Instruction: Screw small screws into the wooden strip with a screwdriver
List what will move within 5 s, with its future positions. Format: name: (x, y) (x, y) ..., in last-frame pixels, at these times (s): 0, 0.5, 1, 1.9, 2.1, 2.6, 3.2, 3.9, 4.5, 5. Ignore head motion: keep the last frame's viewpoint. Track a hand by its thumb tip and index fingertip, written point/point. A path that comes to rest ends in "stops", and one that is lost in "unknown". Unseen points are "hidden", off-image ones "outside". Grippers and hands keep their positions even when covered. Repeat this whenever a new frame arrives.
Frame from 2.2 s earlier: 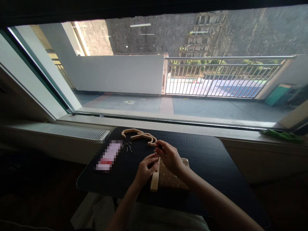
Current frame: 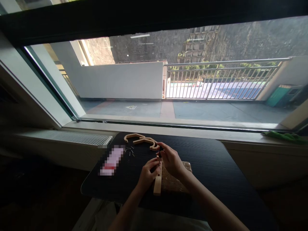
left hand: (159, 167)/(162, 163) (134, 161)/(139, 157) (133, 211)/(141, 202) (158, 166)/(160, 164) stops

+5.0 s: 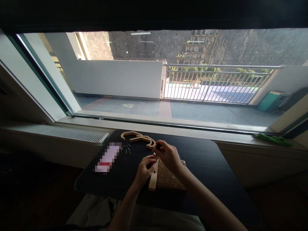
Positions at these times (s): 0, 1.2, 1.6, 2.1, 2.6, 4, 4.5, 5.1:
right hand: (154, 150)/(154, 144) (156, 150)/(151, 147) (157, 151)/(157, 154) (156, 151)/(156, 154) (157, 152)/(157, 154) (159, 152)/(155, 152) stops

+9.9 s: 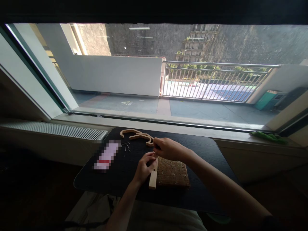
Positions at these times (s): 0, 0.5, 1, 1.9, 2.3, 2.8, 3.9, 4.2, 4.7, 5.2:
left hand: (155, 161)/(156, 161) (155, 161)/(156, 161) (155, 161)/(157, 161) (155, 161)/(157, 160) (155, 161)/(157, 160) (156, 161)/(158, 161) (156, 155)/(155, 151) (158, 153)/(158, 152) (156, 152)/(159, 150) (159, 152)/(160, 153)

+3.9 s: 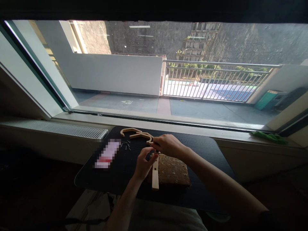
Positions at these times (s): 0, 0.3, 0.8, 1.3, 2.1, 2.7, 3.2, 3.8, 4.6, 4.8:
left hand: (156, 154)/(155, 150) (159, 152)/(159, 151) (157, 152)/(159, 149) (160, 151)/(161, 152) (158, 152)/(160, 155) (159, 152)/(161, 152) (154, 154)/(156, 149) (154, 165)/(157, 156) stops
right hand: (152, 145)/(156, 148) (152, 146)/(156, 148) (155, 148)/(152, 147) (156, 148)/(155, 146) (158, 150)/(151, 146) (156, 151)/(155, 147) (157, 150)/(157, 150) (154, 149)/(155, 151) stops

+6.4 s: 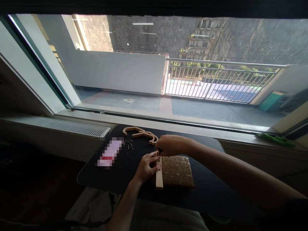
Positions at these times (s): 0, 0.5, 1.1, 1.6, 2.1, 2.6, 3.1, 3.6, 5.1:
right hand: (162, 154)/(163, 155) (159, 154)/(163, 154) (158, 157)/(158, 150) (162, 149)/(162, 150) (157, 151)/(161, 147) (162, 149)/(158, 150) (162, 148)/(158, 148) (161, 148)/(161, 149) (160, 151)/(159, 148)

